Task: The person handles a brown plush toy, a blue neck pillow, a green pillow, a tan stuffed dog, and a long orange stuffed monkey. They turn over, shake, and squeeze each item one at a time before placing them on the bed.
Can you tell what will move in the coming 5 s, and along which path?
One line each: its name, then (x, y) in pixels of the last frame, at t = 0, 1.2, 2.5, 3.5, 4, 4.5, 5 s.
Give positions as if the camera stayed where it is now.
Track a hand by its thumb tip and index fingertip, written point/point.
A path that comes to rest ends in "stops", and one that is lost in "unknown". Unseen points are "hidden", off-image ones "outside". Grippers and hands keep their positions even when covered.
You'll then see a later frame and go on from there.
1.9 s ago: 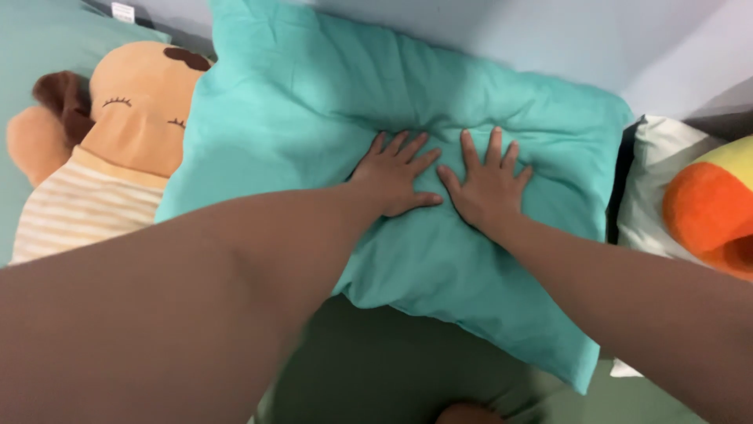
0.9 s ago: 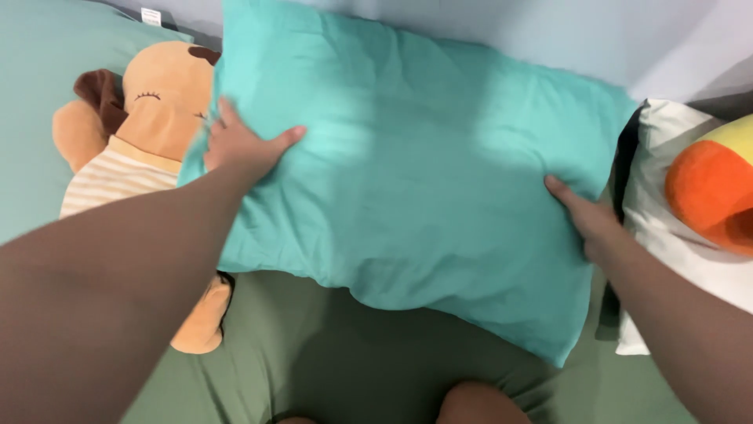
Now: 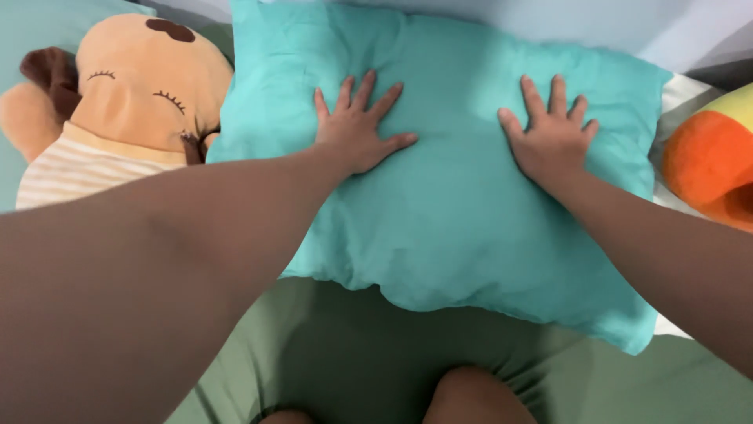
tan stuffed dog in striped shirt: (100, 171) (100, 171) (7, 33) outside outside outside (266, 103)
left hand: (416, 139)/(399, 84) (238, 247)/(194, 186) unknown
right hand: (502, 118)/(526, 82) (515, 206)/(514, 154) unknown

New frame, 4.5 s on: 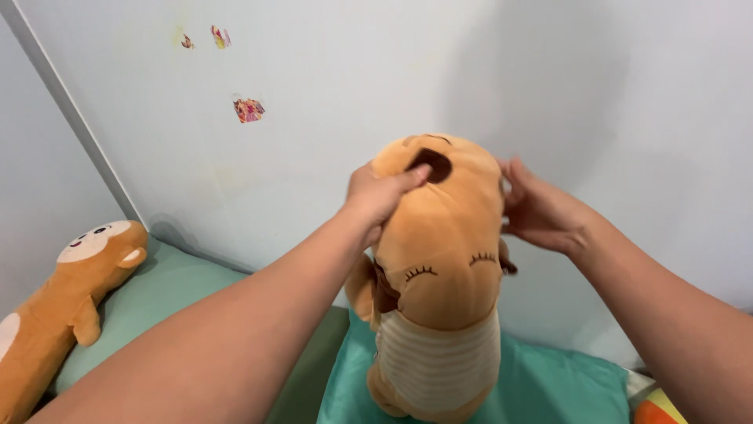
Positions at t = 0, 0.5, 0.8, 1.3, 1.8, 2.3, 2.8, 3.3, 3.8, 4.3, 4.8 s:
tan stuffed dog in striped shirt: (438, 342) (418, 354) (439, 334) (419, 301) (457, 250) (441, 234) (398, 236) (389, 240) (366, 237) (402, 289) (395, 305)
left hand: (427, 168)/(420, 164) (441, 219)/(433, 191) (442, 242)/(421, 208) (405, 154)/(400, 158) (396, 144)/(366, 162) (403, 182)/(413, 195) (382, 274)/(379, 251) (365, 265)/(373, 262) (346, 277)/(345, 262) (382, 281)/(350, 255) (354, 241)/(310, 239)
right hand: (496, 165)/(463, 168) (455, 223)/(445, 208) (472, 167)/(460, 168) (518, 207)/(507, 204) (501, 218)/(479, 217) (483, 254)/(454, 235) (425, 220)/(414, 223) (423, 281)/(417, 269) (424, 268)/(420, 252) (456, 246)/(431, 259) (487, 263)/(471, 255)

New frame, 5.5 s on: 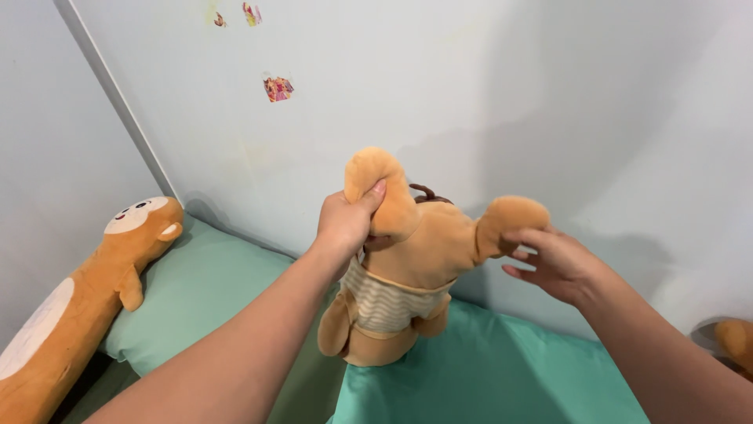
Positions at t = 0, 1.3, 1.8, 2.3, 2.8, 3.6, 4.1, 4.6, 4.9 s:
tan stuffed dog in striped shirt: (398, 283) (444, 269) (459, 253) (469, 273) (461, 263) (442, 255) (446, 251) (428, 234) (431, 224)
left hand: (382, 182)/(385, 199) (422, 178)/(418, 205) (420, 144)/(438, 165) (474, 169)/(456, 153) (448, 156)/(432, 150) (405, 118)/(436, 130) (432, 233)/(429, 211) (410, 203)/(408, 196) (420, 270)/(410, 227)
right hand: (510, 232)/(506, 226) (506, 174)/(474, 182) (513, 160)/(482, 162) (517, 163)/(490, 167) (549, 164)/(527, 163) (482, 230)/(469, 212) (489, 183)/(471, 186) (455, 240)/(448, 215) (457, 213)/(449, 196)

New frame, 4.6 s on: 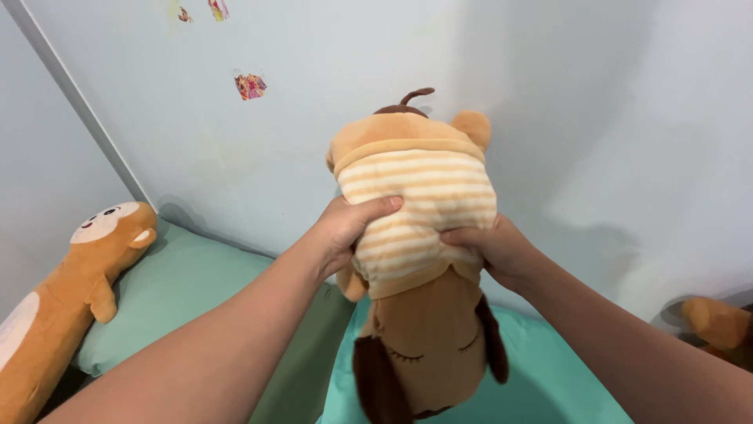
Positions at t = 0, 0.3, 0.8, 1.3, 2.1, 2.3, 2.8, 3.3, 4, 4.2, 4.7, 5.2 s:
tan stuffed dog in striped shirt: (418, 230) (420, 219) (385, 207) (387, 242) (483, 353) (438, 319) stops
left hand: (397, 199)/(397, 193) (409, 267)/(400, 223) (375, 225)/(371, 215) (415, 269)/(411, 280) (408, 364)/(401, 365) (390, 371)/(379, 375) (281, 395)/(274, 396) (187, 378)/(186, 379) (118, 350)/(123, 357) (113, 353)/(119, 362) (102, 349)/(103, 357) (79, 315)/(78, 330)
right hand: (445, 235)/(438, 210) (446, 208)/(438, 191) (447, 263)/(444, 248) (458, 245)/(436, 229) (537, 302)/(525, 282) (529, 317)/(516, 304) (451, 336)/(436, 327) (343, 377)/(337, 371) (287, 320)/(281, 319) (283, 303)/(281, 305) (277, 291)/(273, 296) (246, 305)/(246, 304)

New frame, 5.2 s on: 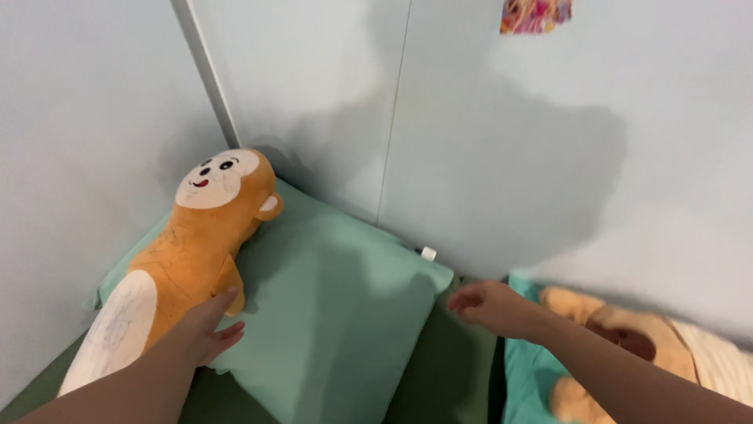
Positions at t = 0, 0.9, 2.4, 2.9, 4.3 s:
long orange stuffed monkey: (159, 289) (325, 274) (528, 272) (551, 263) (516, 241)
left hand: (234, 291)/(222, 301) (388, 288)/(373, 303) (451, 111)/(460, 123) (497, 39)/(496, 97) (495, 252)/(441, 184)
right hand: (467, 315)/(454, 308) (407, 209)/(415, 221) (646, 74)/(607, 90) (680, 76)/(603, 97) (534, 229)/(522, 208)

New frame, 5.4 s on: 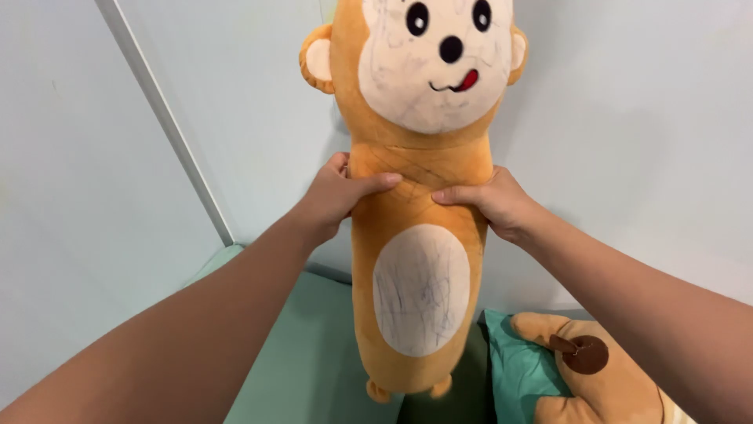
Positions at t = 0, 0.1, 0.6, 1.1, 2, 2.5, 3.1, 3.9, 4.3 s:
long orange stuffed monkey: (420, 206) (418, 199) (389, 206) (366, 204) (343, 233) (318, 243) (343, 227) (363, 237) (350, 229)
left hand: (392, 179)/(371, 165) (384, 175)/(352, 161) (363, 222)/(356, 218) (348, 213)/(347, 207) (331, 223)/(333, 249) (326, 242)/(319, 253) (335, 233)/(330, 224) (342, 232)/(327, 234) (300, 205)/(307, 227)
right hand: (438, 196)/(436, 173) (439, 184)/(437, 167) (428, 172)/(438, 147) (411, 216)/(409, 206) (394, 244)/(391, 216) (373, 263)/(374, 223) (398, 235)/(396, 233) (398, 225)/(395, 209) (424, 240)/(398, 216)

